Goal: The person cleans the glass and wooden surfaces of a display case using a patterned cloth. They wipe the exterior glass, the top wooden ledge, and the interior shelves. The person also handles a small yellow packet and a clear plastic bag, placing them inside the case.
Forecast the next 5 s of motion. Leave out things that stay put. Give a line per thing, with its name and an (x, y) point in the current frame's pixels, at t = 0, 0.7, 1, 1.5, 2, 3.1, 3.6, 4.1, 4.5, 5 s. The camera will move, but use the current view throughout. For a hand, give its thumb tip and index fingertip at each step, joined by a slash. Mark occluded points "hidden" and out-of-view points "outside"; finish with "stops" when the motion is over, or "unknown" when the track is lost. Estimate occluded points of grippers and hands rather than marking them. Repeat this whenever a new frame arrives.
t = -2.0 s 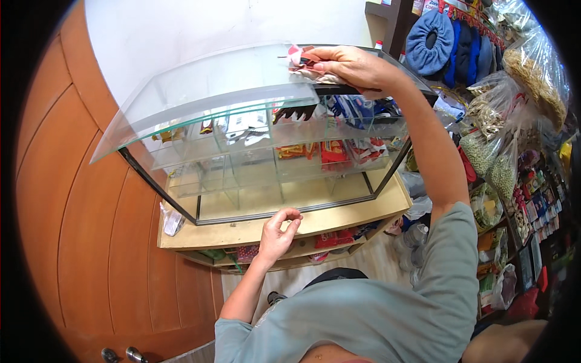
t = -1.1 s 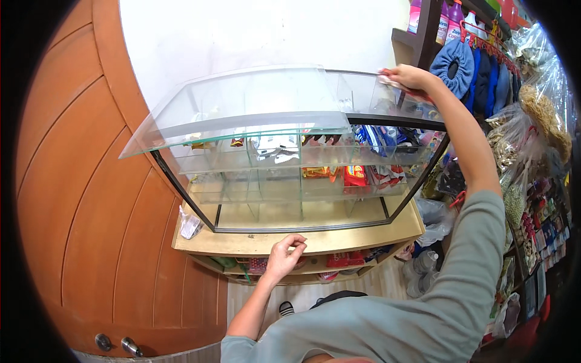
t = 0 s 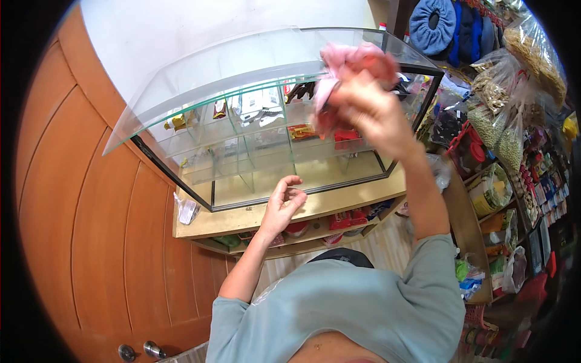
red and white patterned cloth: (350, 77) (352, 112) (270, 67) (167, 97) (214, 47) (168, 66) (150, 101) (131, 127) (187, 103) (197, 103)
left hand: (302, 194)/(299, 180) (230, 193)/(216, 181) (151, 142)/(129, 132) (145, 136)/(135, 134) (155, 130)/(142, 133) (157, 131)/(142, 134) (149, 133)/(135, 132) (144, 132)/(99, 146) (145, 136)/(108, 133) (159, 126)/(151, 120)
right hand: (348, 110)/(339, 96) (368, 115)/(361, 102) (281, 54)/(269, 55) (161, 91)/(156, 93) (206, 43)/(206, 51) (162, 64)/(163, 70) (148, 96)/(148, 99) (132, 118)/(128, 119) (186, 99)/(191, 100) (198, 97)/(197, 95)

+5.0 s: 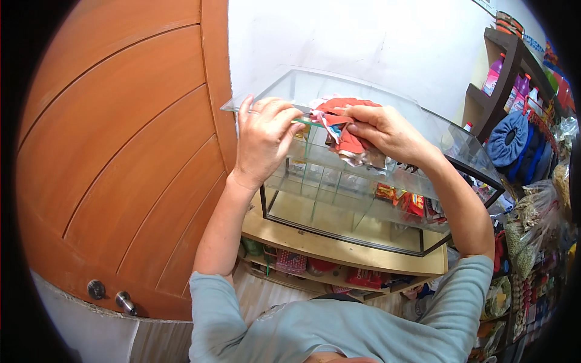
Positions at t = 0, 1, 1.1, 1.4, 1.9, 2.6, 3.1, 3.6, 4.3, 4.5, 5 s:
red and white patterned cloth: (347, 130) (406, 108) (406, 106) (340, 80) (265, 89) (324, 127) (462, 173) (483, 153) (478, 158) (485, 170) (467, 202)
left hand: (298, 125)/(295, 115) (291, 123)/(280, 118) (292, 124)/(280, 118) (300, 127)/(288, 123) (290, 126)/(279, 115) (283, 118)/(258, 82) (326, 135)/(327, 115) (333, 136)/(331, 124) (321, 129)/(335, 121) (317, 120)/(330, 114) (348, 146)/(353, 128)
right hand: (353, 127)/(347, 123) (405, 102)/(403, 105) (400, 99)/(400, 103) (330, 73)/(336, 77) (269, 85)/(259, 85) (330, 121)/(316, 114) (468, 174)/(463, 167) (496, 157)/(492, 146) (489, 166)/(487, 154) (497, 179)/(496, 168) (479, 209)/(480, 200)

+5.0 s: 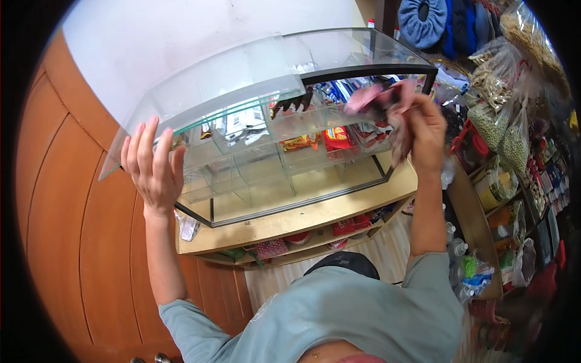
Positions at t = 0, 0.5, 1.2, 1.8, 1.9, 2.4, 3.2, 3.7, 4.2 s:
red and white patterned cloth: (389, 109) (327, 213) (316, 202) (317, 201) (317, 202) (311, 212) (159, 115) stops
bunch of dark blue snack packets: (387, 91) (387, 91) (379, 86) (387, 89) (387, 91) (407, 104) (412, 105) (342, 2) (346, 33)
left hand: (184, 147)/(172, 128) (320, 215)/(314, 194) (304, 208)/(301, 201) (305, 208)/(300, 203) (305, 208)/(301, 203) (317, 211)/(315, 203) (279, 99)/(235, 19) (319, 17)/outside (352, 35)/(320, 7)
right hand: (412, 110)/(408, 99) (333, 189)/(327, 185) (373, 91)/(370, 68) (391, 92)/(376, 71) (395, 96)/(378, 76) (413, 118)/(403, 101) (460, 110)/(443, 84) (366, 20)/outside (353, 12)/(354, 8)

